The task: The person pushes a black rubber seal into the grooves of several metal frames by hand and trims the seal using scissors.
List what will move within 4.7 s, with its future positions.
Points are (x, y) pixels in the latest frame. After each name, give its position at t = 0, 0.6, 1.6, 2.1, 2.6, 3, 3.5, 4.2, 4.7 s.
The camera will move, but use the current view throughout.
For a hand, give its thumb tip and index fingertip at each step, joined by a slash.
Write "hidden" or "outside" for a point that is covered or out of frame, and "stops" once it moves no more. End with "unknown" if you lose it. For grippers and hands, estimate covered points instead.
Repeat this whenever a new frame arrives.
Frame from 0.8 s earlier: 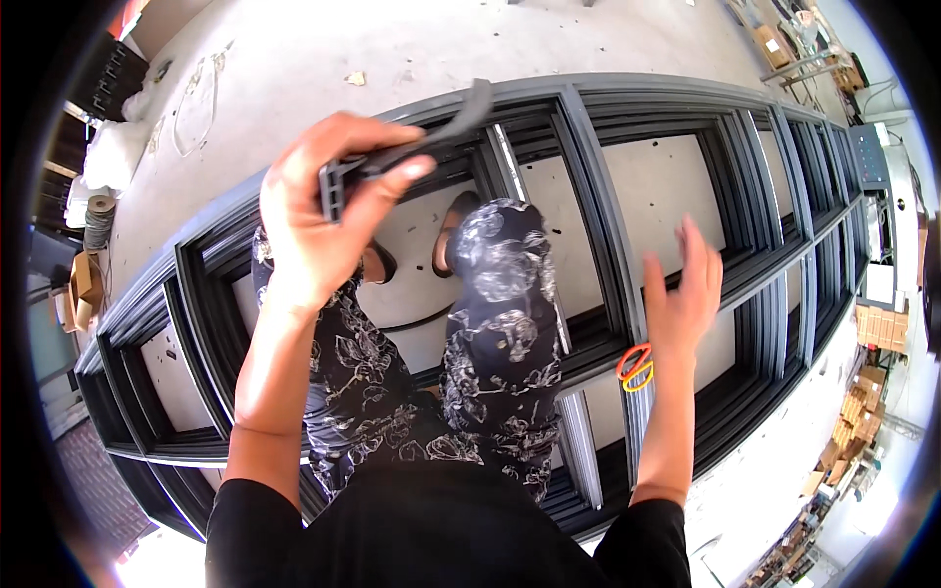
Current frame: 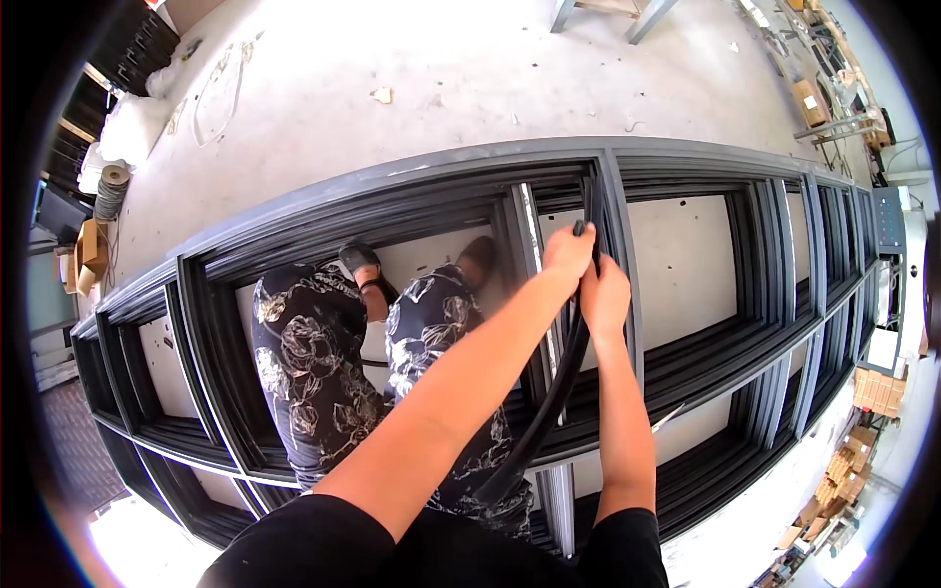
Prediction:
short black rubber seal piece: (576, 257) (586, 292) (582, 269) hidden hidden hidden hidden (565, 337) (537, 268)
long black rubber seal strip: (569, 360) (586, 348) (574, 341) (567, 304) (579, 304) (601, 337) (596, 324) stops
left hand: (590, 226)/(583, 237) (606, 244)/(608, 258) (601, 241)/(604, 250) (594, 211)/(591, 220) (597, 253)/(581, 261) (608, 318)/(594, 308) (609, 316)/(591, 305) (587, 309)/(586, 300) (547, 215)/(553, 206)
right hand: (588, 256)/(590, 263) (617, 236)/(634, 238) (602, 214)/(627, 210) (601, 218)/(621, 218) (599, 208)/(618, 215) (597, 206)/(620, 204) (593, 209)/(617, 211) (603, 259)/(627, 248) (603, 286)/(636, 261)

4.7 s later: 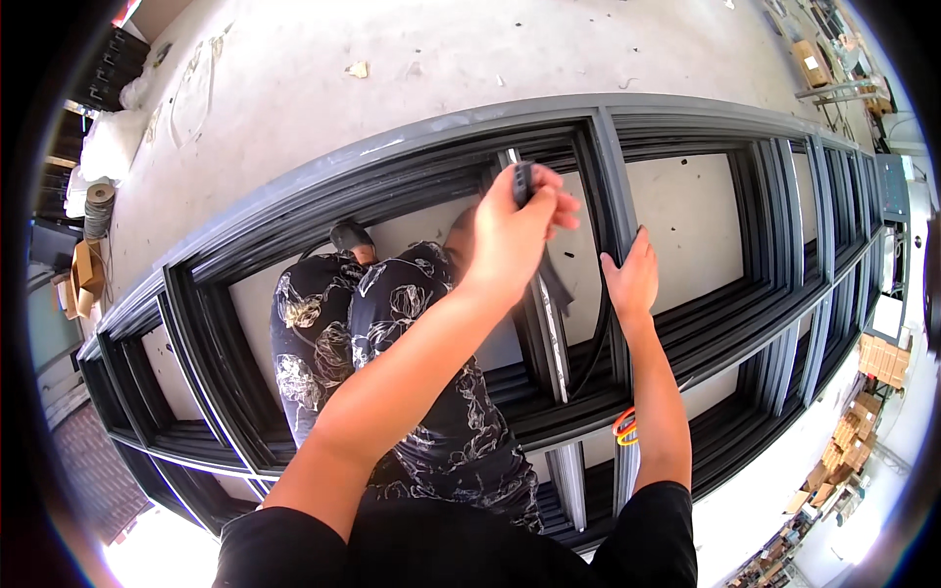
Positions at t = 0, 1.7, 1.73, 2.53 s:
short black rubber seal piece: (541, 250) (577, 282) (576, 284) (577, 304)
long black rubber seal strip: (604, 298) (599, 319) (596, 320) (609, 326)
left hand: (548, 190)/(554, 180) (594, 258)/(597, 256) (593, 259)/(597, 257) (599, 279)/(600, 284)
right hand: (609, 254)/(643, 227) (603, 378)/(612, 373) (602, 378)/(611, 373) (620, 342)/(647, 336)

